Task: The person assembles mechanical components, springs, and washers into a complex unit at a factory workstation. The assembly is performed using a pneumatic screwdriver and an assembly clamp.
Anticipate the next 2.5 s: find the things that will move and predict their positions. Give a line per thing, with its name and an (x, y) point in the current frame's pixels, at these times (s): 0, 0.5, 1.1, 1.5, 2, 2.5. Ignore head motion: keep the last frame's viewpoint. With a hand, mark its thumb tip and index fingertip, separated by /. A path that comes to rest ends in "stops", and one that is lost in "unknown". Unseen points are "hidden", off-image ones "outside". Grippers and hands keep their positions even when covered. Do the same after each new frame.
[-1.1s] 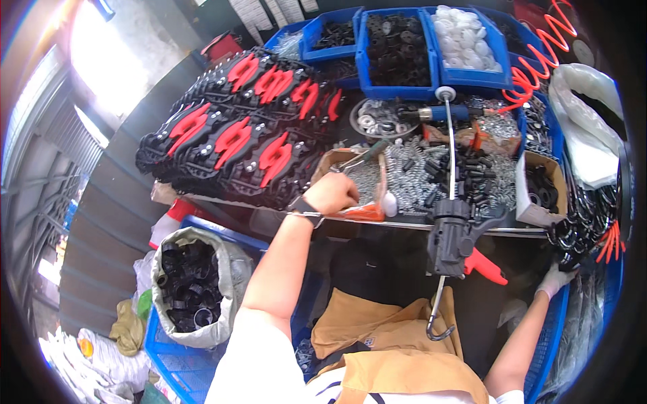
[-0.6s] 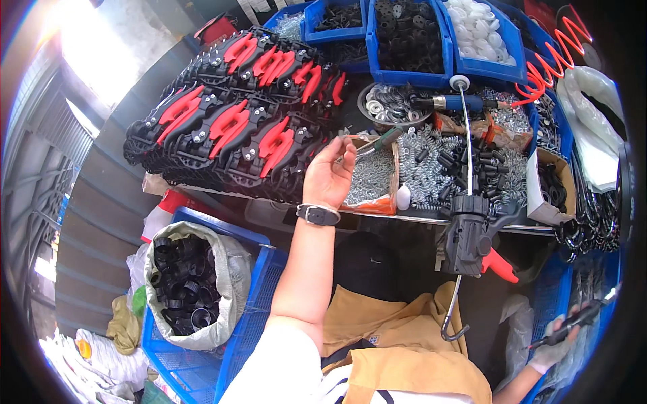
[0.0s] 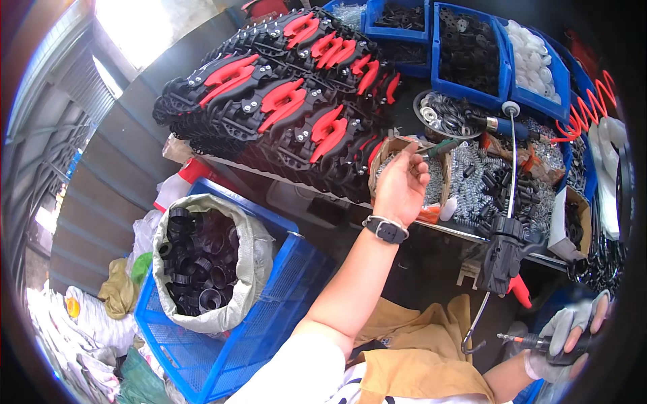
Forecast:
black pneumatic screwdriver: (566, 345) (560, 334) (557, 340) (577, 270) (566, 247) (574, 309)
small silver screw: hidden (468, 306) (471, 316) (512, 247) hidden hidden
left hand: (405, 151)/(415, 146) (460, 293)/(467, 302) (468, 299)/(471, 311) (444, 247)/(447, 260) (488, 278)/(484, 275) (468, 285)/(482, 279)

